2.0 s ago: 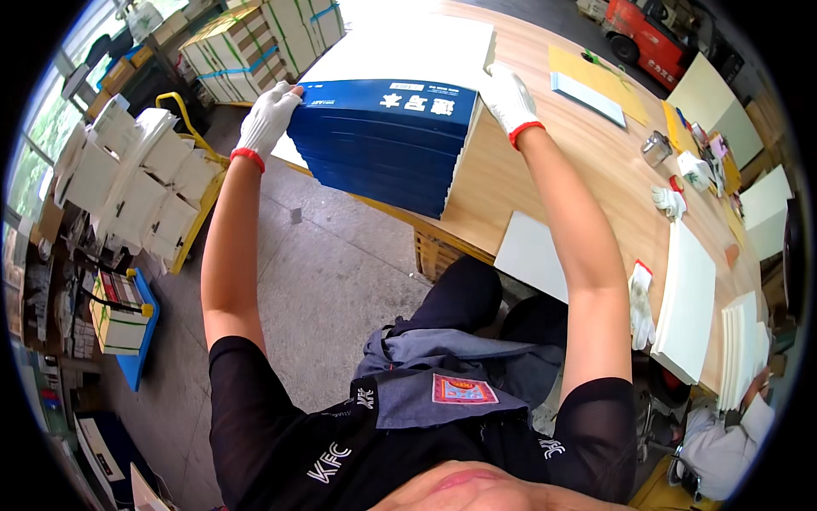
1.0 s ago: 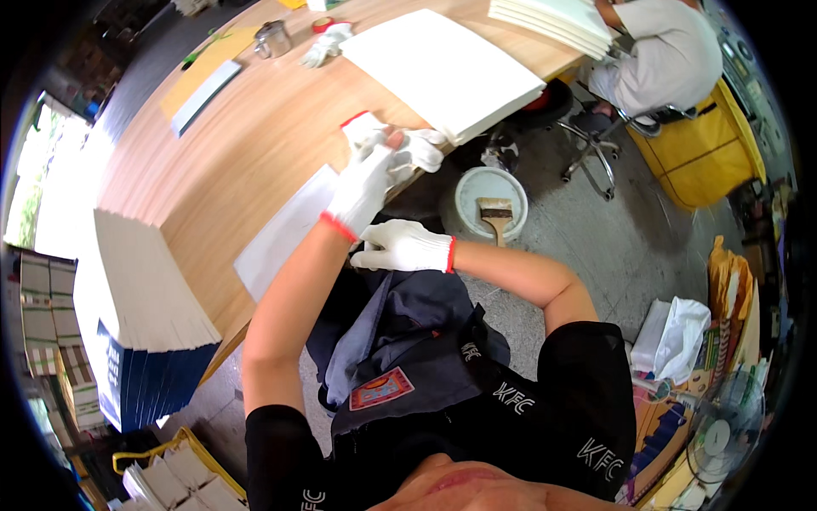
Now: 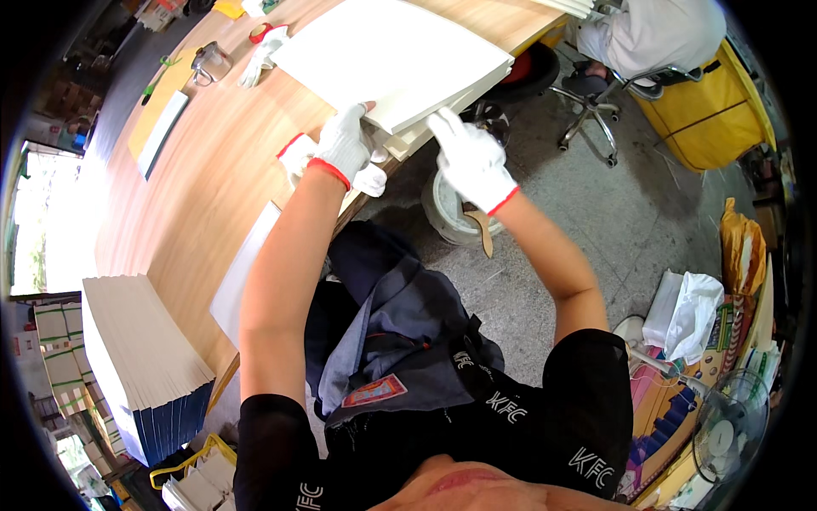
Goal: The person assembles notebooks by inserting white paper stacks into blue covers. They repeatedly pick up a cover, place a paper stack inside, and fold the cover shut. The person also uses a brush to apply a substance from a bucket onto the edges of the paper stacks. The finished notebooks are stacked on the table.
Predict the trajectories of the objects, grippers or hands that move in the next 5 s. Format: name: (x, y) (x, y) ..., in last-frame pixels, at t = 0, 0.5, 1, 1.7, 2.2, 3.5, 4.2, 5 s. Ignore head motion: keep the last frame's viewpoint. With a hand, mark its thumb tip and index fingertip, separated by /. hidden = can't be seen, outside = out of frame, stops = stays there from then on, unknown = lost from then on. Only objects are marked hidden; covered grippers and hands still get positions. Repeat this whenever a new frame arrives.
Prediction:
white paper block: (389, 60) (389, 56) (286, 115) (213, 236) (211, 239) (211, 239) (199, 256) (198, 258)
blue cover strip with white back: (243, 275) (243, 275) (243, 275) (266, 297) (266, 294) (269, 296) (257, 300) (261, 296)
left hand: (369, 102)/(371, 105) (373, 102)/(376, 106) (215, 177)/(219, 170) (255, 324)/(217, 312) (256, 326)/(216, 310) (257, 323)/(218, 309) (257, 350)/(233, 329) (246, 345)/(243, 336)
right hand: (447, 152)/(431, 117) (525, 98)/(507, 66) (378, 65)/(375, 73) (298, 235)/(287, 184) (303, 243)/(287, 193) (303, 240)/(287, 191) (306, 230)/(287, 186) (304, 212)/(285, 188)

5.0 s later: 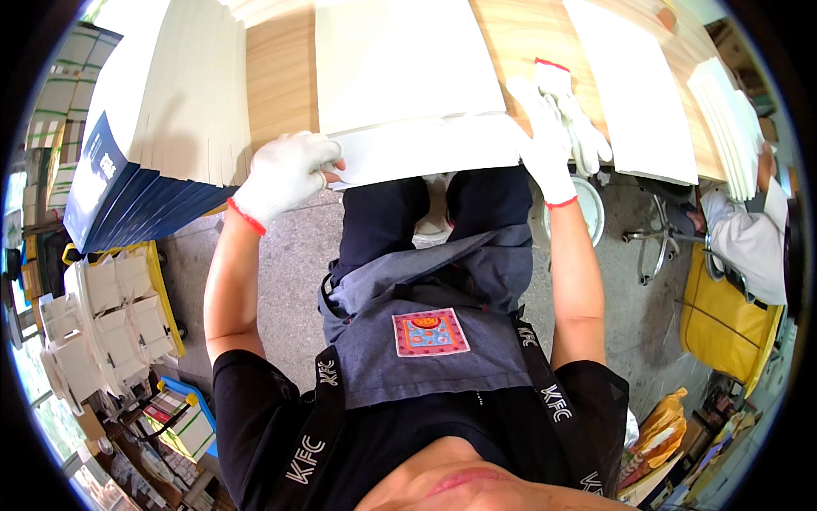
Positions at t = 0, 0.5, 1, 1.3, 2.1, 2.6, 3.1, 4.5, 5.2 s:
white paper block: (402, 54) (400, 56) (406, 37) (406, 37) (406, 37) (406, 37) (406, 37) (406, 37) (409, 22)
blue cover strip with white back: (428, 149) (419, 145) (425, 127) (420, 103) (404, 103) (407, 104) (420, 105) (402, 101) (405, 84)
spare white glove with red cuff: (571, 118) (571, 118) (571, 118) (571, 118) (571, 118) (549, 100) (321, 140) (509, 110) (584, 117)
left hand: (328, 178)/(334, 167) (326, 167)/(323, 160) (346, 157)/(366, 137) (361, 105)/(354, 98) (362, 106)/(401, 67) (388, 116)/(457, 77) (427, 101)/(450, 81) (381, 149)/(386, 105) (343, 85)/(347, 81)
right hand: (506, 119)/(514, 87) (509, 117)/(514, 88) (466, 97)/(464, 83) (465, 80)/(463, 71) (448, 89)/(464, 68) (542, 96)/(538, 82) (327, 136)/(324, 127) (503, 116)/(496, 99) (513, 60)/(514, 53)

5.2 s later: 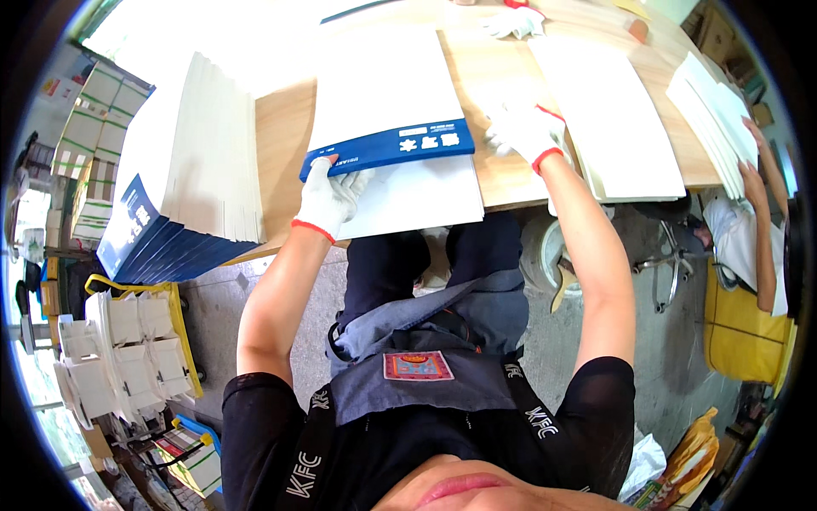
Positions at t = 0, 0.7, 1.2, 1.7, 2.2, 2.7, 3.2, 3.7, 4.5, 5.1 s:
white paper block: (383, 92) (290, 47) (145, 153) stops
blue cover strip with white back: (388, 148) (299, 157) (155, 193) (131, 216) stops
white paper block: (609, 121) (609, 121) (609, 121) (609, 121) (609, 121) (609, 121) (609, 121) (609, 121) (613, 120) (594, 111)
blue cover strip with white back: (415, 198) (415, 198) (415, 198) (415, 198) (382, 194) (394, 200) (427, 190) stops
left hand: (335, 153)/(340, 148) (200, 202)/(195, 167) (119, 237)/(123, 237) (114, 267)/(88, 276) (345, 235)/(341, 221) (346, 250)/(346, 226) (565, 182)/(583, 160) (552, 179)/(575, 172) (580, 119)/(583, 133) (517, 78)/(521, 82)
right hand: (485, 112)/(488, 104) (463, 48)/(438, 36) (184, 109)/(212, 92) (241, 102)/(261, 83) (422, 181)/(419, 138) (415, 188)/(411, 144) (488, 248)/(499, 211) (529, 282)/(537, 256) (595, 226)/(604, 201) (683, 163)/(652, 163)

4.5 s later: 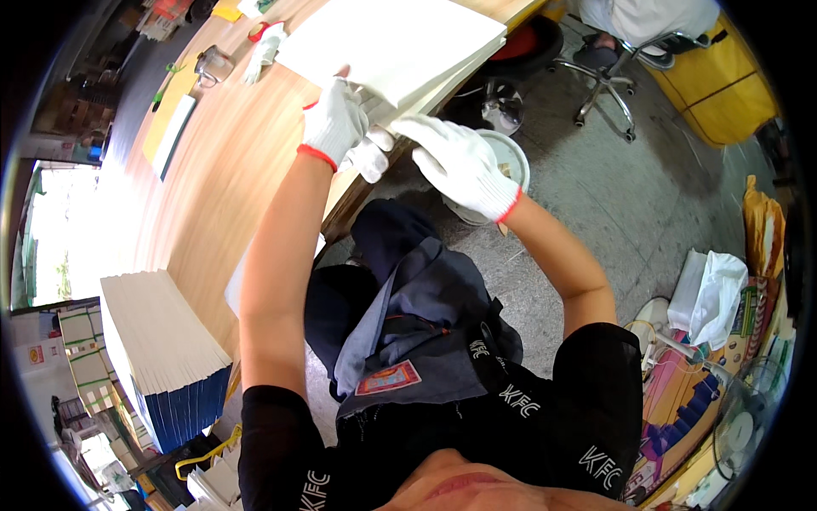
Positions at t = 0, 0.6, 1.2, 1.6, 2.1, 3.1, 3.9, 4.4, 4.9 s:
white paper block: (389, 41) (360, 55) (233, 215) (231, 227) (230, 235) (237, 213) (224, 232) (223, 239) (222, 241)
blue cover strip with white back: (240, 281) (240, 281) (240, 281) (259, 293) (279, 285) (315, 264) stops
left hand: (350, 77)/(371, 80) (270, 110)/(284, 103) (231, 278)/(224, 271) (265, 308)/(235, 300) (263, 310)/(230, 297) (216, 258)/(211, 259) (258, 303)/(231, 293) (266, 312)/(240, 305) (266, 310)/(241, 305)
right hand: (421, 154)/(404, 127) (473, 5)/(451, 37) (278, 183)/(281, 172) (315, 225)/(299, 183) (311, 230)/(294, 183) (271, 170)/(269, 147) (310, 220)/(303, 177) (318, 227)/(302, 190) (320, 228)/(301, 193)

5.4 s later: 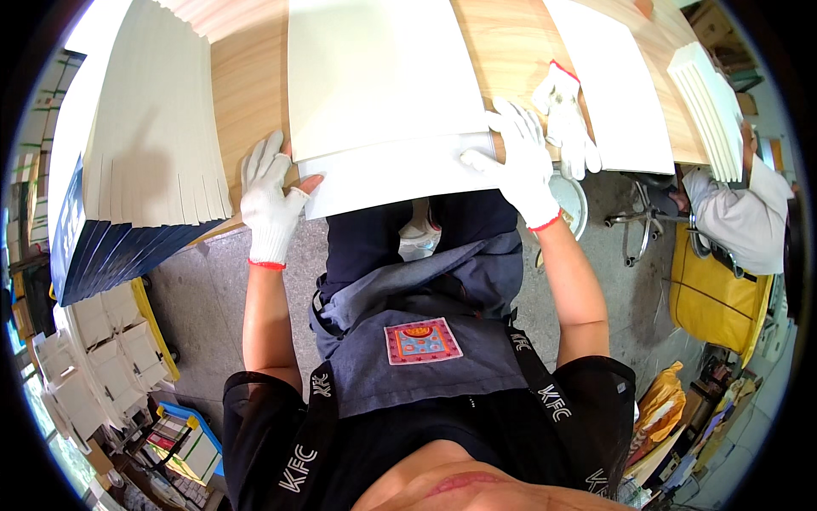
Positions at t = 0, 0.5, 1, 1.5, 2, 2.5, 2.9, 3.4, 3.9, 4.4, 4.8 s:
white paper block: (379, 70) (379, 68) (366, 70) (373, 68) (387, 42) (387, 42) (387, 42) (387, 42) (387, 42) (387, 42) (392, 48)
blue cover strip with white back: (396, 174) (397, 174) (399, 169) (411, 167) (393, 126) (387, 122) (382, 129) (380, 127) (397, 124) (417, 116) (392, 122)
spare white glove with red cuff: (567, 120) (567, 120) (567, 120) (567, 120) (567, 120) (567, 120) (567, 120) (469, 137) (295, 165) (538, 109) (560, 92)
left hand: (317, 178)/(289, 146) (317, 179)/(290, 149) (321, 178)/(292, 153) (351, 206)/(350, 145) (335, 137)/(328, 131) (337, 128)/(324, 111) (339, 122)/(425, 116) (343, 122)/(424, 109) (348, 112)/(442, 111) (377, 123)/(434, 110) (312, 159)/(323, 151)
right hand: (466, 155)/(489, 117) (466, 155)/(489, 116) (471, 154)/(491, 115) (468, 151)/(490, 114) (431, 104)/(444, 96) (428, 101)/(449, 92) (433, 91)/(443, 82) (471, 132)/(460, 116) (303, 167)/(294, 155) (529, 101)/(529, 76) (477, 128)/(457, 111)

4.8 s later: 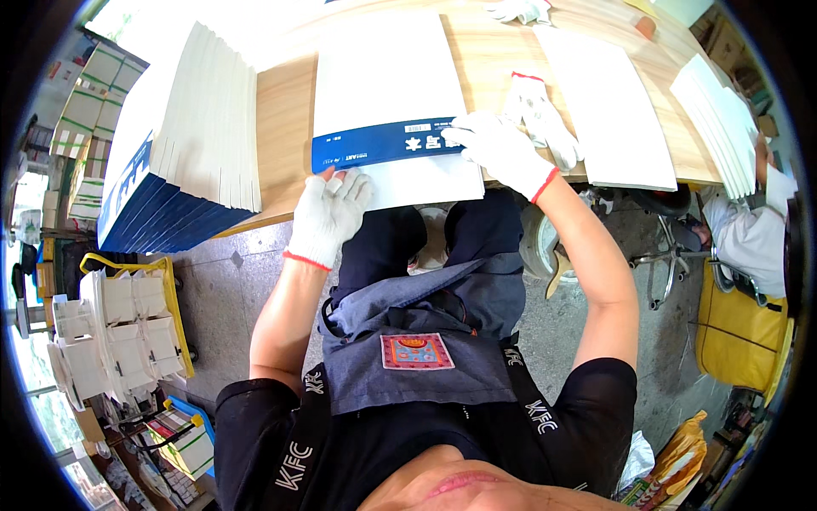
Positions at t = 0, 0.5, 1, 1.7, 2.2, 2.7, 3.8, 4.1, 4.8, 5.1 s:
white paper block: (386, 83) (379, 72) (356, 51) (143, 123) (136, 114) stops
blue cover strip with white back: (389, 143) (383, 123) (355, 133) (130, 182) (118, 196) stops
white paper block: (609, 109) (609, 109) (609, 109) (609, 109) (609, 109) (609, 109) (604, 114) (601, 109) (598, 110) (600, 90)
left hand: (328, 173)/(338, 167) (332, 132)/(338, 129) (288, 141)/(291, 133) (110, 212)/(111, 212) (98, 220)/(73, 220) (561, 149)/(563, 153) (571, 156)/(572, 156) (576, 143)/(575, 148) (576, 128)/(574, 125) (575, 102)/(581, 107)
right hand: (468, 151)/(450, 137) (470, 85)/(471, 77) (475, 47)/(456, 43) (190, 71)/(214, 75) (192, 94)/(217, 94) (467, 227)/(459, 225) (641, 170)/(643, 160) (633, 200)/(635, 188) (622, 201)/(621, 176) (675, 186)/(676, 171)

